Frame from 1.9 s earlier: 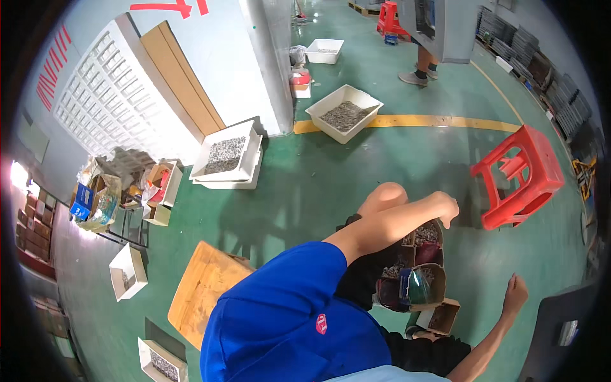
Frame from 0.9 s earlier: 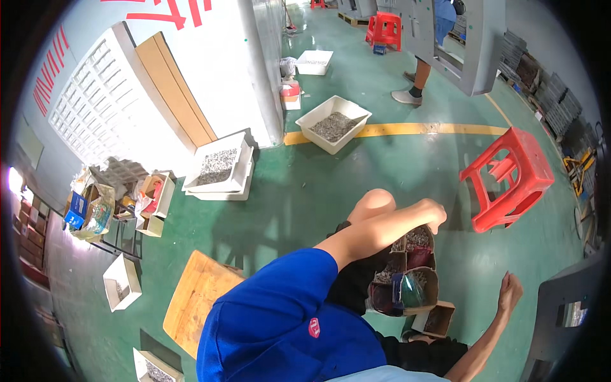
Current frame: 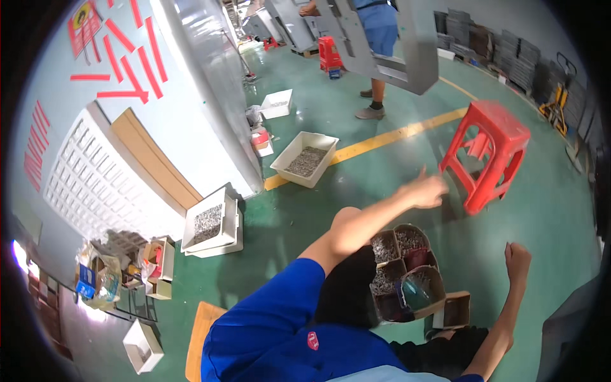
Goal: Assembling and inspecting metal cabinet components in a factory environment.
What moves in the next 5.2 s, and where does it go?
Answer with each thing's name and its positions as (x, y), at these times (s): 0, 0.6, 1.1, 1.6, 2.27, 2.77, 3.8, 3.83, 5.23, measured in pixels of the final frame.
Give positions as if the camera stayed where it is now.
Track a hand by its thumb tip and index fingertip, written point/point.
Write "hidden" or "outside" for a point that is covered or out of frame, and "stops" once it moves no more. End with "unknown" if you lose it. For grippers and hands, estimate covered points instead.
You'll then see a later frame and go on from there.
grey metal cabinet door panel: (382, 40) (385, 38) (392, 40) (370, 40) (389, 51) (417, 69) (423, 54) (426, 53) (448, 98)
left hand: (439, 202)/(446, 191) (447, 101)/(451, 92) (448, 105)/(449, 96) (391, 102)/(363, 63) (342, 96)/(321, 66) (354, 100)/(345, 70) (396, 114)/(358, 72) (398, 114)/(358, 74) (434, 179)/(433, 139)

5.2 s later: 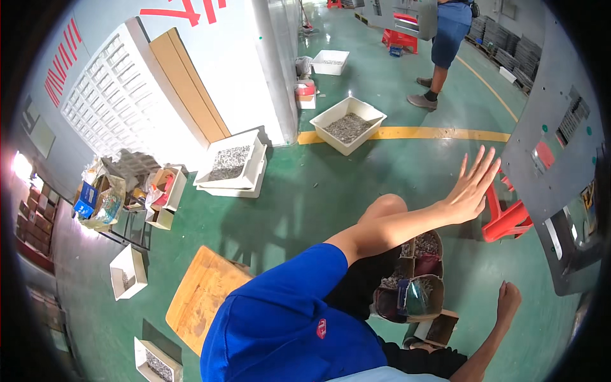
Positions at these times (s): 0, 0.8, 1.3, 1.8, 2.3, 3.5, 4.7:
left hand: (481, 197)/(497, 159) (472, 212)/(488, 191) (446, 238)/(448, 226) stops

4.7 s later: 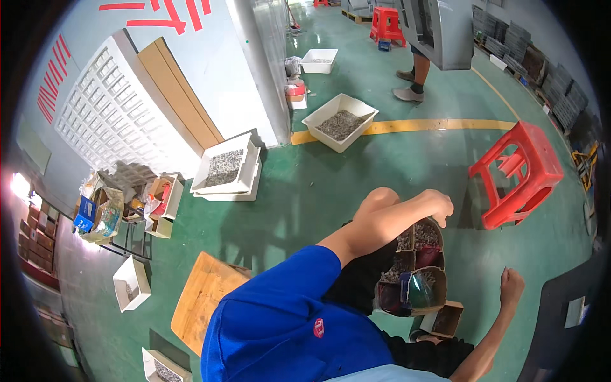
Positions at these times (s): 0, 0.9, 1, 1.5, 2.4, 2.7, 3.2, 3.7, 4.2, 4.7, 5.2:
grey metal cabinet door panel: (437, 31) (437, 31) (437, 31) (437, 31) (437, 31) (437, 31) (437, 31) (437, 31) (520, 74) (476, 33) (454, 34)
left hand: (442, 228)/(446, 216) (440, 228)/(442, 217) (440, 228)/(442, 217) (442, 230)/(444, 219) (440, 229)/(441, 218) (441, 231)/(443, 220) (449, 224)/(453, 216) (521, 168)/(526, 160) (510, 139)/(516, 133) (449, 116)/(443, 57) (404, 84)/(383, 38)

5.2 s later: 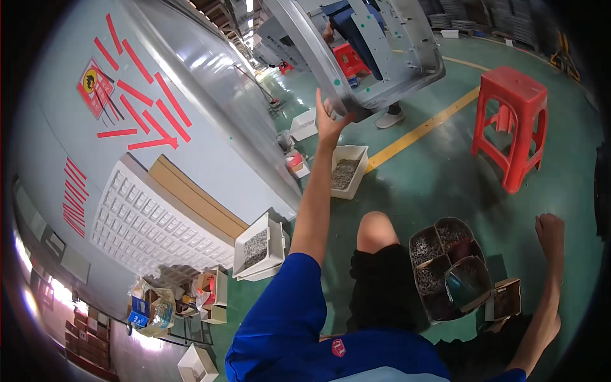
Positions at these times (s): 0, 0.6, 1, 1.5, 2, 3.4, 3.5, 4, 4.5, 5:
grey metal cabinet door panel: (358, 53) (402, 65) (412, 65) (414, 66) (420, 68) (551, 188) stops
left hand: (353, 118)/(319, 90) (356, 122)/(343, 89) (359, 128)/(348, 91) (373, 128)/(348, 87) (421, 140)/(376, 102) (460, 179)/(448, 137) (461, 181)/(450, 138) (450, 154)/(449, 120) (451, 159)/(442, 123) (451, 172)/(447, 150)

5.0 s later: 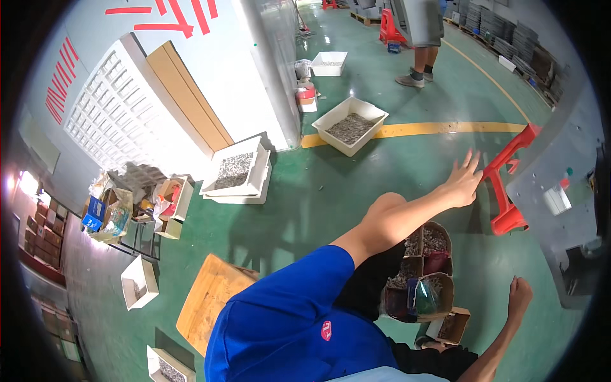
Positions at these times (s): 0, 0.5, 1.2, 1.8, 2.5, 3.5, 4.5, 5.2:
grey metal cabinet door panel: (417, 22) (417, 22) (417, 22) (417, 22) (417, 22) (417, 22) (417, 22) (523, 70)
left hand: (472, 192)/(479, 171) (458, 218)/(455, 208) (453, 216)/(453, 204) (450, 214)/(450, 205) (451, 216)/(451, 207) (457, 220)/(459, 209) (475, 187)/(486, 173) (518, 137)/(524, 132)
right hand: (518, 278)/(519, 289) (517, 280)/(518, 290) (517, 277)/(519, 288) (517, 277)/(520, 287) (518, 277)/(519, 288) (533, 286)/(533, 300) (527, 279)/(526, 289) (529, 278)/(528, 288)

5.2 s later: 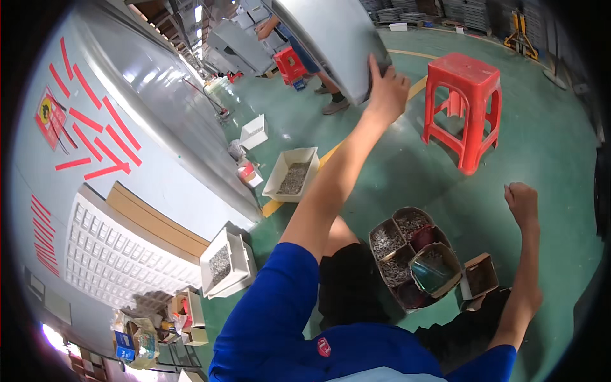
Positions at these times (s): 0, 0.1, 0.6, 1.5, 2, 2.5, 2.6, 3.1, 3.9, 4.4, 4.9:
grey metal cabinet door panel: (332, 43) (323, 42) (259, 60) (315, 58) (335, 36) (330, 36) (330, 38) (340, 51) (368, 53) (364, 66) (290, 82)
left hand: (400, 89)/(403, 80) (389, 91)/(393, 84) (278, 116)/(267, 106) (284, 103)/(267, 91) (297, 103)/(287, 87) (295, 110)/(278, 95) (297, 112)/(276, 98) (305, 111)/(282, 97) (333, 118)/(295, 91) (368, 128)/(298, 99) (453, 205)/(456, 162)
right hand: (508, 187)/(515, 196) (508, 188)/(515, 196) (507, 193)/(515, 201) (505, 192)/(512, 199) (503, 193)/(510, 200) (502, 195)/(509, 202) (502, 194)/(509, 201) (502, 192)/(510, 200) (492, 205)/(500, 209) (489, 205)/(497, 210) (493, 204)/(503, 209)

